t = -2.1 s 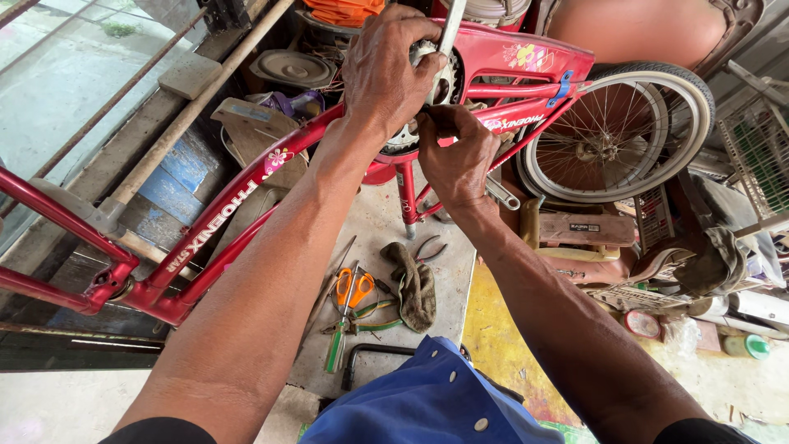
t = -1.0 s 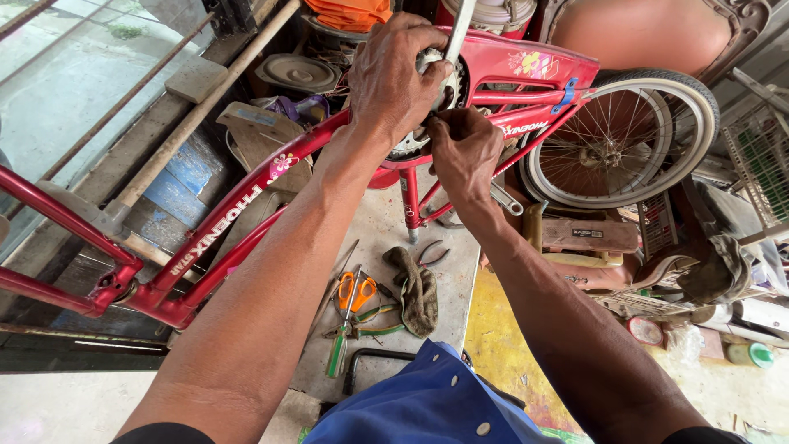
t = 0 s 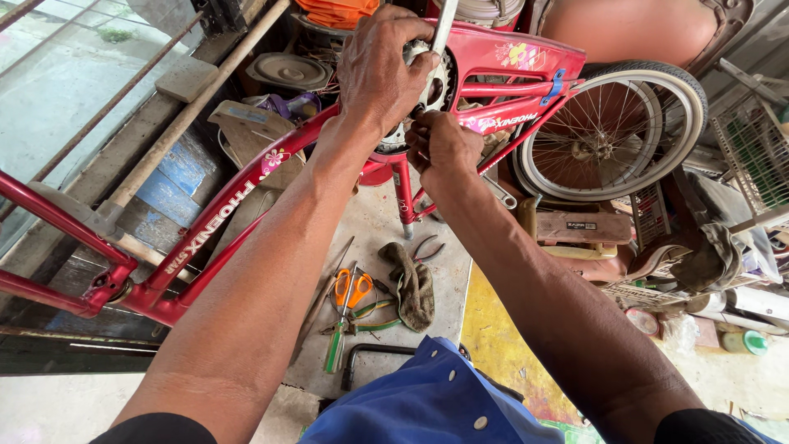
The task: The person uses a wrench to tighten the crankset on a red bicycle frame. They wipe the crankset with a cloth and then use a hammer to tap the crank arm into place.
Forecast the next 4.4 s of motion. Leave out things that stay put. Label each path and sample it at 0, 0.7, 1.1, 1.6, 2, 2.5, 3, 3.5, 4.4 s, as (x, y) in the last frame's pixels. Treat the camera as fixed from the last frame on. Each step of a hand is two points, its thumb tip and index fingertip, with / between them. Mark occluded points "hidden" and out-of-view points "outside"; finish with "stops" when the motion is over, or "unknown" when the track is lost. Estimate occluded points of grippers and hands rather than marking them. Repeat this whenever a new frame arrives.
right hand: (427, 116)/(422, 120) (426, 112)/(429, 112) (428, 113)/(431, 106) (421, 114)/(428, 109) (421, 115)/(433, 105) (416, 113)/(436, 95) (418, 113)/(437, 93) (418, 113)/(433, 104) (427, 104)/(431, 117)

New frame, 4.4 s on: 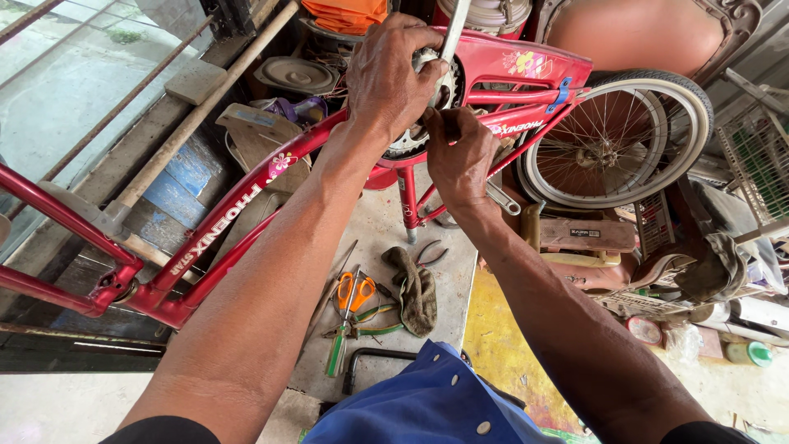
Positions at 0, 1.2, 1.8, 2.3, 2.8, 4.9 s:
black L-shaped socket wrench: (378, 353) (378, 353) (378, 353) (378, 353) (365, 370) (542, 197)
silver crank arm with chainring: (443, 69) (442, 70) hidden hidden hidden (426, 90)
right hand: (433, 111)/(437, 124) (430, 117)/(427, 126) (434, 180)/(429, 186) (394, 282)/(399, 284) (387, 354)/(385, 337) (439, 164)/(458, 165)

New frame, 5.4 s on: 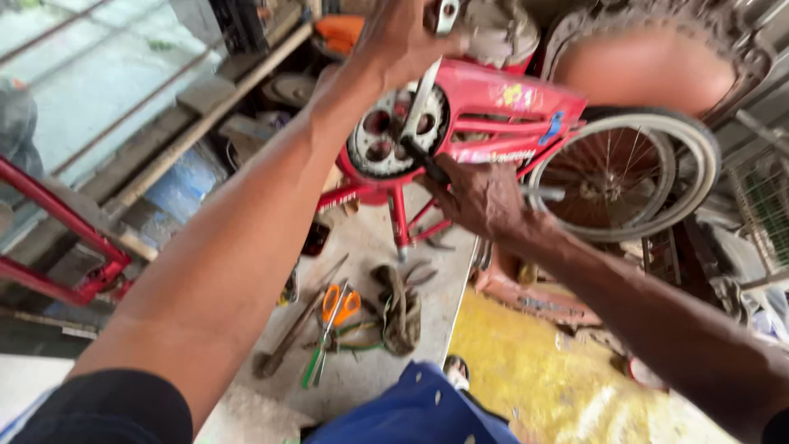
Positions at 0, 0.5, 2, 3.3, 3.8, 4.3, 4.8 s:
black L-shaped socket wrench: (466, 189) (464, 174) (436, 195) (438, 206) (455, 193) (493, 156) (506, 133)
left hand: (465, 46)/(445, 1) (454, 41)/(441, 20) (463, 44)/(448, 33) (453, 46)/(453, 37) (466, 45)/(448, 41) (466, 42)/(443, 22) (464, 41)/(449, 40)
right hand: (420, 183)/(440, 177) (420, 179)/(440, 173) (420, 173)/(418, 190) (424, 191)/(425, 211) (420, 190)/(442, 188) (429, 191)/(439, 167) (438, 183)/(451, 168)

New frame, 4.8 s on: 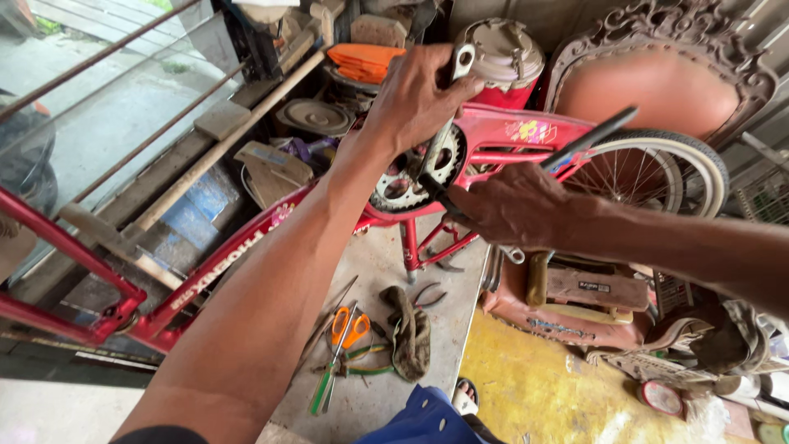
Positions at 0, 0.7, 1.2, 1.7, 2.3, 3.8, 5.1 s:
black L-shaped socket wrench: (524, 176) (469, 216) (462, 225) (450, 230) (409, 255) (502, 210) (461, 217)
silver crank arm with chainring: (433, 150) (427, 145) (426, 149) (414, 149) (406, 159) (408, 159) (404, 152)
left hand: (481, 83)/(465, 80) (460, 89)/(433, 100) (450, 107)/(444, 90) (418, 114)/(418, 107) (403, 126)/(404, 130) (405, 129)/(398, 138) (401, 117)/(406, 122)
right hand: (453, 216)/(465, 201) (438, 210)/(457, 211) (439, 208)/(439, 223) (438, 200)/(422, 222) (455, 197)/(415, 216) (446, 229)/(469, 217) (435, 206)/(444, 230)

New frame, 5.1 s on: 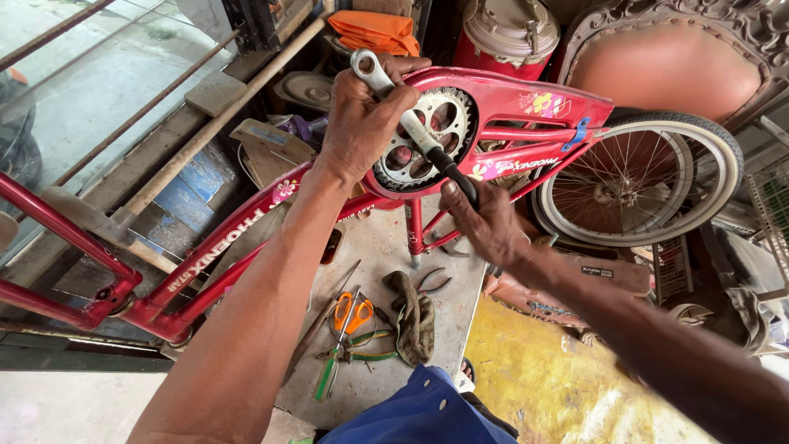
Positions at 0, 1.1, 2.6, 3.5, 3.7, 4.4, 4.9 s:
black L-shaped socket wrench: (473, 200) (435, 241) (508, 188) (412, 234) (410, 230) (499, 209) (518, 184)
left hand: (412, 89)/(418, 96) (413, 90)/(412, 101) (412, 91)/(404, 104) (409, 91)/(406, 102) (412, 91)/(415, 101) (410, 92)/(400, 109) (413, 95)/(400, 110)
right hand: (446, 188)/(454, 213) (466, 188)/(426, 220) (454, 195)/(487, 194) (469, 160)/(431, 188) (470, 158)/(431, 185) (454, 204)/(483, 215) (452, 204)/(483, 196)

